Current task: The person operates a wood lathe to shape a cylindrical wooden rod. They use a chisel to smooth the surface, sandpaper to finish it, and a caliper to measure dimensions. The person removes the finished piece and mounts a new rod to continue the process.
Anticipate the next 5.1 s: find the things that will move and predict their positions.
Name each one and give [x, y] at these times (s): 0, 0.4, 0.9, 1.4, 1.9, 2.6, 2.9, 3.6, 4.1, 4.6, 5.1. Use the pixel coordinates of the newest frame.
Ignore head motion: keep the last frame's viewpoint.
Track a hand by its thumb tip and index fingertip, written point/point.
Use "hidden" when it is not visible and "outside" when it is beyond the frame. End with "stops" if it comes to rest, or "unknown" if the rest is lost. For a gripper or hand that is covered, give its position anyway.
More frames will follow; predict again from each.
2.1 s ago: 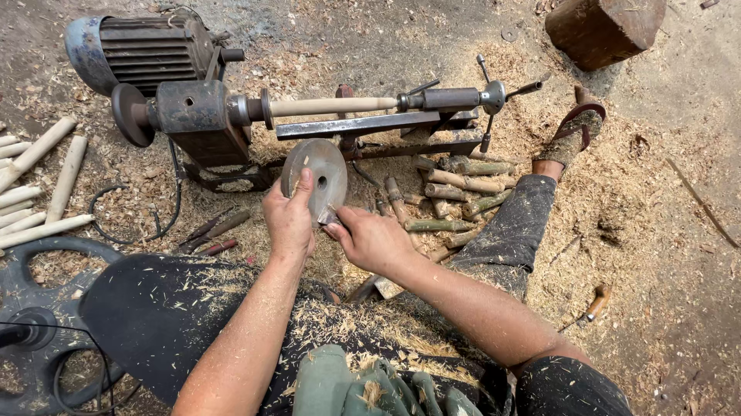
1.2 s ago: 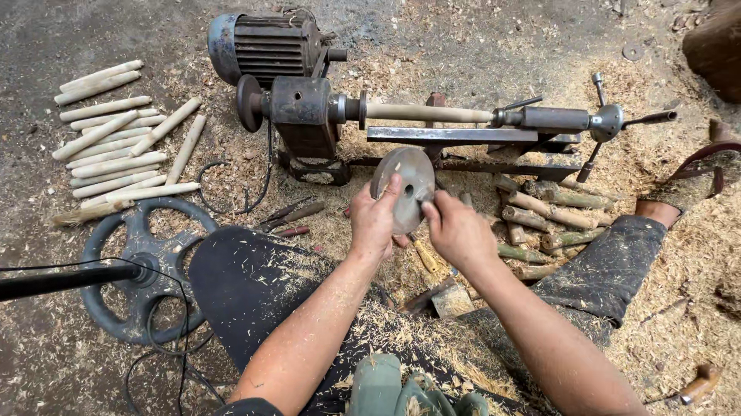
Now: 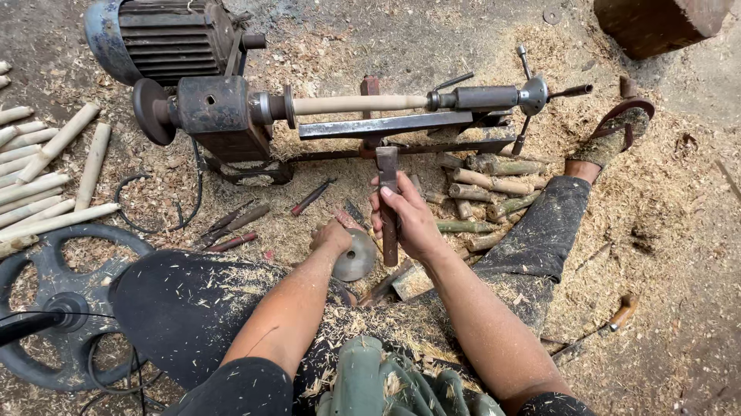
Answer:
flat steel chisel: [388, 203] [337, 193] [318, 183] [319, 188] [319, 183] [336, 179] [351, 176] [377, 172] [401, 176] [411, 176] [395, 183]
left hand: [349, 242]/[335, 227] [325, 157]/[337, 157] [307, 151]/[319, 152] [308, 151]/[315, 149] [309, 151]/[316, 152] [327, 149]/[331, 153] [340, 144]/[353, 151] [367, 139]/[381, 153] [390, 146]/[397, 150] [399, 145]/[408, 157] [388, 151]/[396, 158]
right hand: [388, 188]/[378, 185] [335, 161]/[326, 171] [319, 151]/[306, 171] [319, 156]/[308, 164] [322, 151]/[307, 162] [337, 146]/[323, 163] [353, 148]/[340, 159] [380, 146]/[366, 160] [404, 144]/[394, 161] [408, 141]/[402, 161] [399, 152]/[386, 167]

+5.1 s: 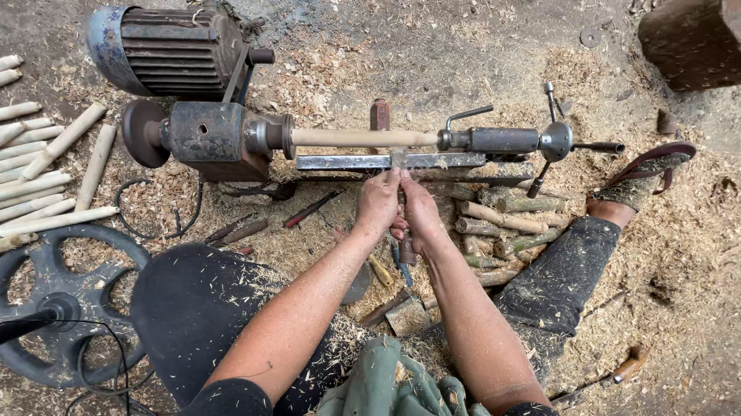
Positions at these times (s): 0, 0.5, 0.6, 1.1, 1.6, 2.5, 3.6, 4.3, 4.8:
flat steel chisel: [402, 206] [364, 210] [355, 211] [304, 216] [299, 207] [326, 204] [385, 319] [392, 316] [392, 316]
sandpaper sheet: [409, 318] [409, 318] [409, 318] [409, 318] [409, 318] [409, 318] [409, 318] [425, 313] [443, 258]
bent metal locking lever: hidden hidden hidden hidden hidden hidden [376, 187] [397, 224] [401, 228]
left hand: [398, 170]/[406, 177] [374, 175]/[382, 181] [370, 170]/[380, 182] [330, 169]/[341, 177] [323, 162]/[335, 180] [327, 164]/[333, 179] [385, 293]/[385, 288] [428, 307]/[434, 297] [433, 214]/[433, 190]
right hand: [409, 175]/[393, 188] [386, 174]/[370, 191] [378, 175]/[361, 188] [339, 173]/[322, 192] [330, 169]/[313, 184] [345, 175]/[336, 170] [380, 191]/[382, 186] [402, 237]/[414, 240] [458, 264]/[453, 259]

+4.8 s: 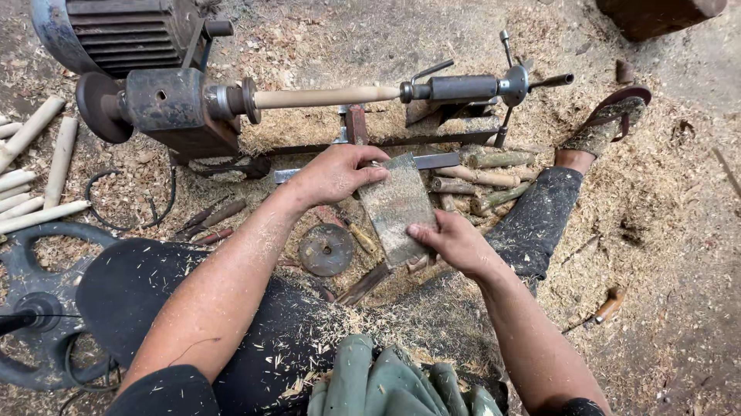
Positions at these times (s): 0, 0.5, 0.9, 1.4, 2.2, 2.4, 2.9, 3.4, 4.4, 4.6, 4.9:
sandpaper sheet: [397, 210] [459, 89] [331, 152] [310, 129] [340, 162] [380, 140] [358, 115] [312, 122] [337, 109] [359, 110] [378, 114]
left hand: [386, 170]/[386, 149] [326, 110]/[319, 96] [314, 49]/[305, 62] [321, 79]/[319, 87] [356, 144]/[379, 116] [382, 136]/[390, 117] [346, 92]/[342, 83] [327, 67]/[310, 85] [344, 78]/[344, 79] [367, 79]/[364, 81] [384, 84]/[380, 85]
right hand: [419, 221]/[417, 219] [489, 89]/[491, 103] [353, 150]/[355, 167] [328, 130]/[333, 144] [371, 152]/[371, 164] [438, 119]/[415, 118] [363, 147]/[358, 147] [321, 138]/[319, 137] [346, 126]/[349, 131] [370, 127]/[370, 132] [386, 128]/[383, 132]

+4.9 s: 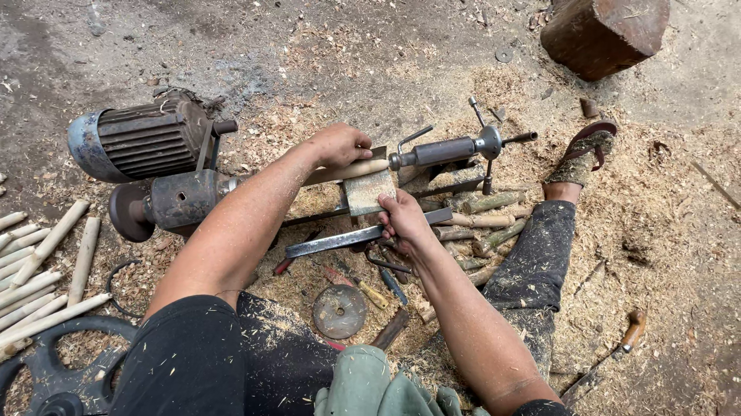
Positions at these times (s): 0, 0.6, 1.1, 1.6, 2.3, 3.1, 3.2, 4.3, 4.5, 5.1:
sandpaper sheet: [369, 185] [309, 196] [286, 185] [288, 183] [288, 189] [358, 186] [360, 187] [354, 190] [374, 187] [328, 198]
left hand: [370, 157]/[367, 158] [307, 165]/[305, 164] [289, 154]/[285, 155] [291, 147]/[287, 148] [293, 159]/[290, 158] [351, 158]/[346, 162] [355, 159]/[350, 162] [345, 163]/[337, 168] [368, 161]/[353, 166] [324, 159]/[318, 160]
right hand: [379, 196]/[377, 200] [321, 210]/[324, 215] [299, 207]/[298, 209] [282, 204]/[277, 219] [281, 208]/[287, 225] [354, 203]/[364, 222] [358, 203]/[368, 222] [350, 206]/[361, 226] [369, 203]/[381, 223] [321, 217]/[331, 240]

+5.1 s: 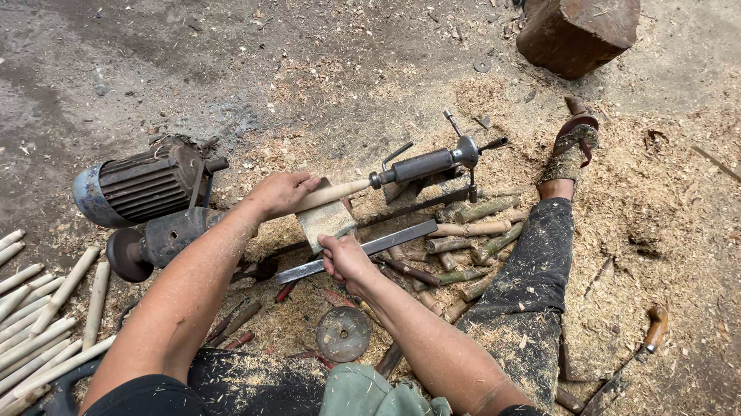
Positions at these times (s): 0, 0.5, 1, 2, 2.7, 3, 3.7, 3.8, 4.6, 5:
turned wooden rod: [322, 196] [322, 196] [311, 192] [292, 211] [309, 214] [306, 208] [304, 213] [304, 215] [291, 215] [292, 213]
sandpaper sheet: [325, 218] [350, 213] [384, 298] [415, 330] stops
spoked tailstock handwheel: [467, 151] [467, 151] [467, 151] [455, 165] [470, 167] [465, 158] [461, 164] [462, 168] [449, 161] [453, 159]
left hand: [318, 181]/[314, 183] [344, 178]/[333, 184] [335, 200]/[325, 196] [303, 218]/[292, 212] [308, 221]/[303, 215] [310, 215]/[304, 214] [304, 214]/[299, 211] stops
right hand: [318, 237]/[329, 258] [347, 232]/[358, 252] [410, 317]/[435, 330] [441, 160]/[434, 157] [487, 164]/[478, 167] [485, 170]/[476, 180] [480, 166]/[468, 164] [482, 161]/[471, 156] [469, 157]/[462, 159] [465, 168]/[459, 171]

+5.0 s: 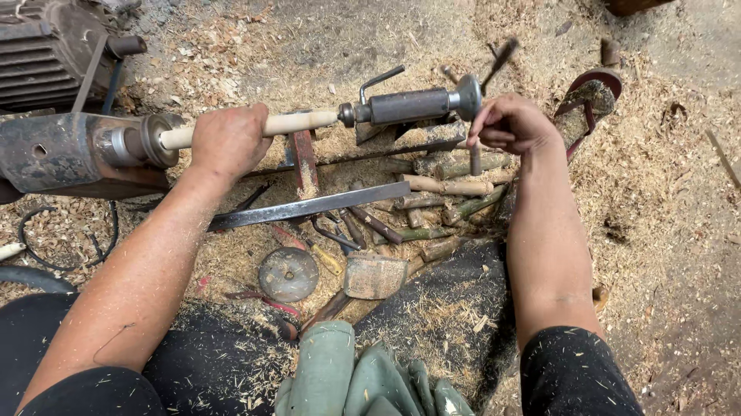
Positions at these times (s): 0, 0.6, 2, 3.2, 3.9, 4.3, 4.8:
turned wooden rod: [249, 127] [244, 128] [304, 148] hidden hidden hidden hidden
spoked tailstock handwheel: [469, 98] [461, 101] [491, 133] stops
green bark-covered stick: [421, 233] [421, 233] [421, 233] [421, 233] [413, 283] [419, 299] [419, 299]
pale peeled stick: [448, 186] [448, 186] [448, 186] [448, 186] [448, 186] [463, 191] [464, 211]
left hand: [268, 138]/[254, 131] [283, 129]/[276, 127] [241, 48]/[305, 80] [238, 201]/[267, 174] [349, 212]/[350, 208] [355, 216]/[355, 210] [360, 218]/[359, 210]
right hand: [479, 109]/[470, 112] [488, 95]/[478, 86] [382, 238]/[360, 218] [459, 198]/[466, 199] [417, 258]/[408, 246] [416, 201]/[425, 174] [412, 254]/[406, 224]

